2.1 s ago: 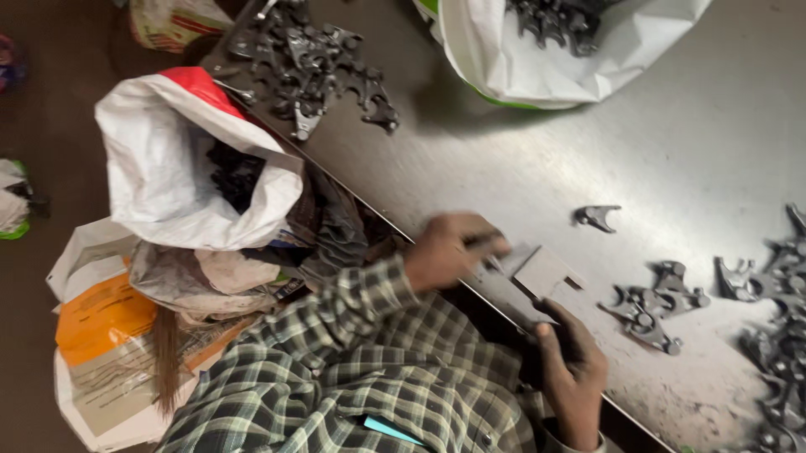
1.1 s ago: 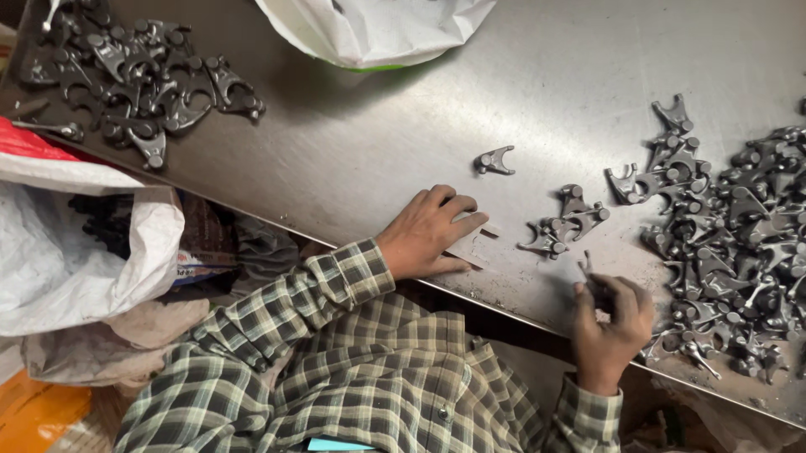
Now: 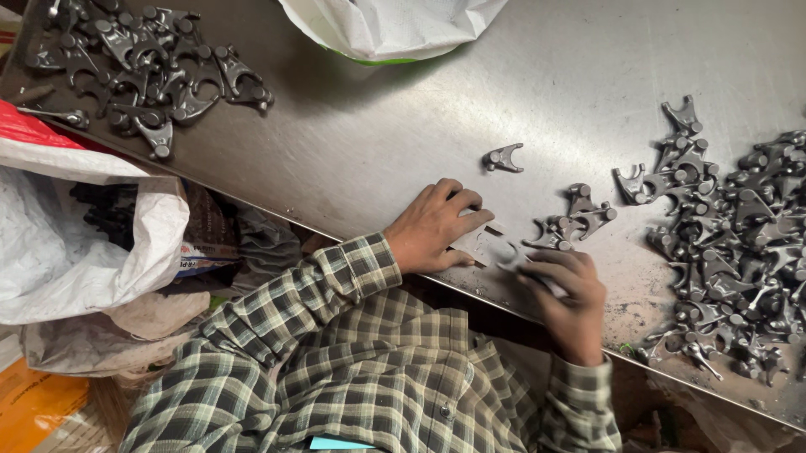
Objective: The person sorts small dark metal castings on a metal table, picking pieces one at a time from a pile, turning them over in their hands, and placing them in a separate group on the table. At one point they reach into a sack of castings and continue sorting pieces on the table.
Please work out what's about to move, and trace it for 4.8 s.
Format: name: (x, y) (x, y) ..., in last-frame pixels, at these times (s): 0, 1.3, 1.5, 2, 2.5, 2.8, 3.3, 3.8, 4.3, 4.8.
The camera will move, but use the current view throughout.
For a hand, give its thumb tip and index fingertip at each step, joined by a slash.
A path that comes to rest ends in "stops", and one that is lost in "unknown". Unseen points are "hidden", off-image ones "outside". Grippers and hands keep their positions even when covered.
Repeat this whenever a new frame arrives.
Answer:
forked metal casting: (521, 263) (514, 252) (506, 249) (573, 278) hidden hidden hidden hidden hidden hidden
forked metal casting: (547, 237) (547, 237) (547, 237) (547, 237) (556, 243) (538, 258) (514, 252) (529, 261) hidden hidden
forked metal casting: (502, 159) (502, 159) (502, 159) (502, 159) (502, 159) (502, 159) (502, 159) (502, 159) (502, 159) (529, 162)
right hand: (524, 280)/(528, 264) (515, 268)/(529, 247) (509, 262)/(523, 241) (578, 273)/(586, 262) (539, 245)/(555, 233) (552, 263)/(568, 249) (518, 264)/(531, 242) (529, 275)/(539, 252) (562, 56)/outside (512, 175)/(522, 150)

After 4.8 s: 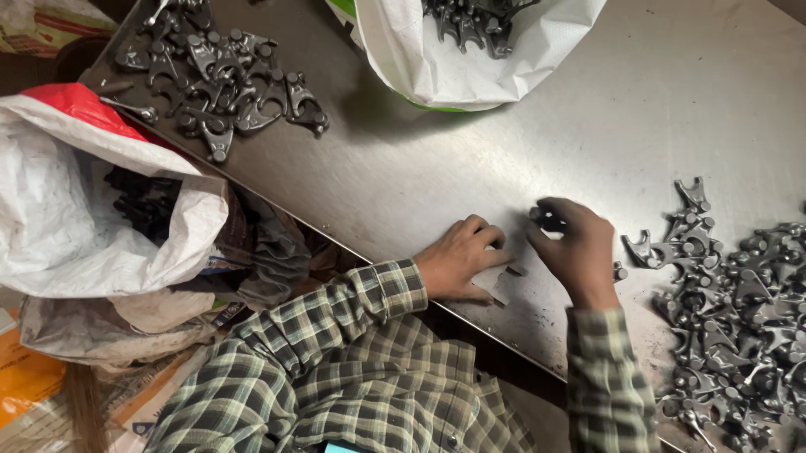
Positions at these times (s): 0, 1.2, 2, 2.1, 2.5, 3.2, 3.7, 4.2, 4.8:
forked metal casting: (548, 219) (573, 302) hidden hidden hidden hidden hidden hidden hidden
forked metal casting: (607, 279) (607, 279) (559, 306) (553, 304) (527, 286) hidden hidden hidden hidden
forked metal casting: (594, 258) (594, 258) (594, 258) (594, 258) (594, 258) (590, 254) (546, 306) (522, 283) hidden
right hand: (530, 228)/(542, 207) (576, 299)/(588, 282) (548, 318)/(564, 298) (542, 314)/(556, 295) (516, 300)/(526, 279) (564, 254)/(592, 240) (549, 317)/(563, 297) (520, 298)/(535, 280) (639, 259)/(656, 250)

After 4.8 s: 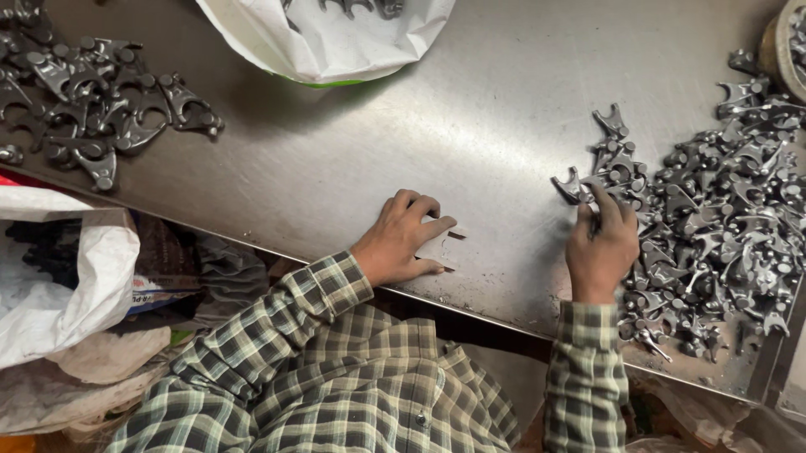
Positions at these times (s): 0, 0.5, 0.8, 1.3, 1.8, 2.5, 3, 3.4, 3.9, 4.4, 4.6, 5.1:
forked metal casting: (573, 189) (517, 248) (512, 247) (489, 255) (472, 250) hidden hidden hidden hidden hidden hidden hidden
bunch of forked metal castings: hidden hidden hidden hidden hidden hidden hidden (620, 192) (582, 175) (581, 169) stops
forked metal casting: hidden hidden hidden hidden hidden hidden hidden hidden hidden (537, 248) (502, 261) (515, 263)
right hand: (577, 201)/(591, 188) (529, 249)/(528, 248) (540, 253)/(543, 248) (495, 267)/(506, 248) (477, 268)/(488, 248) (516, 53)/outside (703, 120)/(735, 131) (608, 130)/(656, 132) (610, 157)/(609, 144) (544, 246)/(551, 229) (513, 266)/(518, 245) (496, 277)/(519, 263)

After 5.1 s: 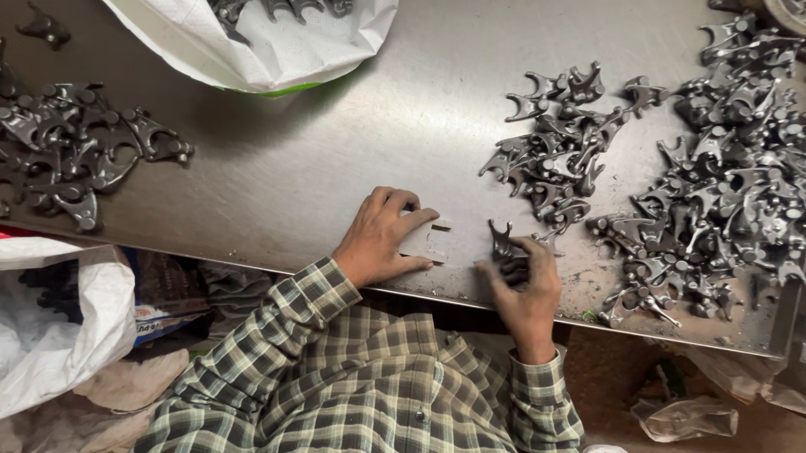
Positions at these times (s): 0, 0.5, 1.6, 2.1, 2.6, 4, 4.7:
forked metal casting: (506, 247) (469, 250) hidden hidden hidden hidden hidden
forked metal casting: hidden (544, 243) (523, 252) (483, 247) (460, 243) hidden hidden
forked metal casting: hidden hidden hidden hidden hidden (582, 212) (475, 245)
right hand: (490, 263)/(511, 246) (470, 263)/(483, 239) (521, 257)/(530, 243) (479, 259)/(492, 234) (474, 254)/(474, 235) (578, 225)/(592, 209) (474, 256)/(484, 233)

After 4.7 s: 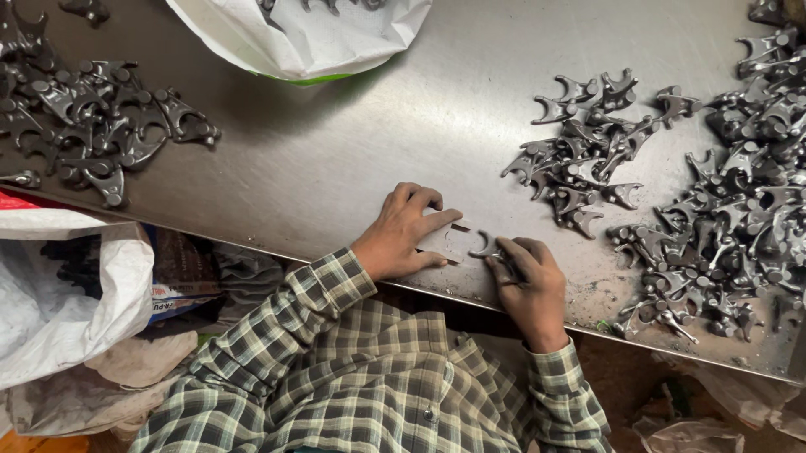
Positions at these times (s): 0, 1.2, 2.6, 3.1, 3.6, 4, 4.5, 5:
forked metal casting: hidden (573, 222) (478, 240) (479, 242) (486, 245) (488, 245) (501, 251) (504, 240)
right hand: (490, 259)/(502, 237) (565, 235)/(580, 208) (484, 253)/(492, 228) (484, 256)/(494, 232) (494, 257)/(503, 234) (495, 257)/(506, 235) (513, 259)/(523, 236) (508, 253)/(520, 231)

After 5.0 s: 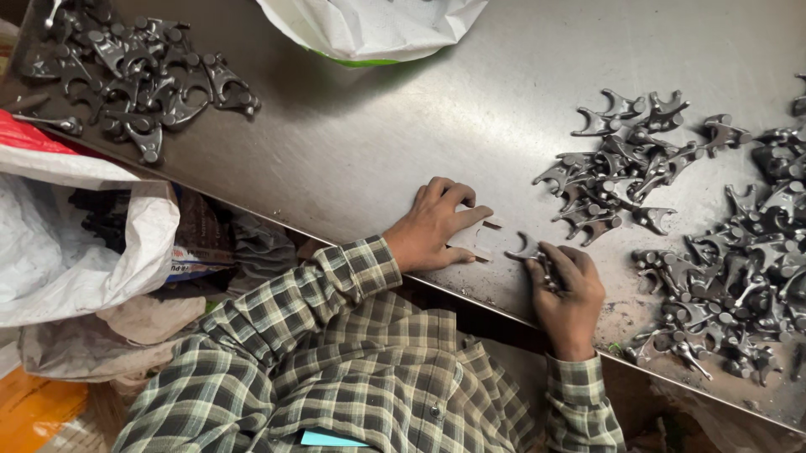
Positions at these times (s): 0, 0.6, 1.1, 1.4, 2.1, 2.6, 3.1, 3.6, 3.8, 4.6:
forked metal casting: (528, 250) (508, 246) (501, 241) (495, 248) (492, 274) hidden hidden hidden hidden hidden
left hand: (470, 264)/(488, 214) (470, 263)/(490, 215) (468, 265)/(494, 215) (472, 272)/(494, 223) (477, 300)/(478, 256) (427, 343)/(454, 301) (460, 252)/(490, 204) (480, 272)/(508, 219) (487, 271)/(513, 221) (486, 263)/(506, 213)
right hand: (530, 264)/(545, 244) (511, 260)/(524, 239) (502, 253)/(514, 237) (489, 257)/(511, 248) (497, 286)/(500, 276) (487, 342)/(488, 332) (562, 306)/(566, 309) (569, 14)/outside (560, 98)/(604, 64) (596, 221)/(604, 191)

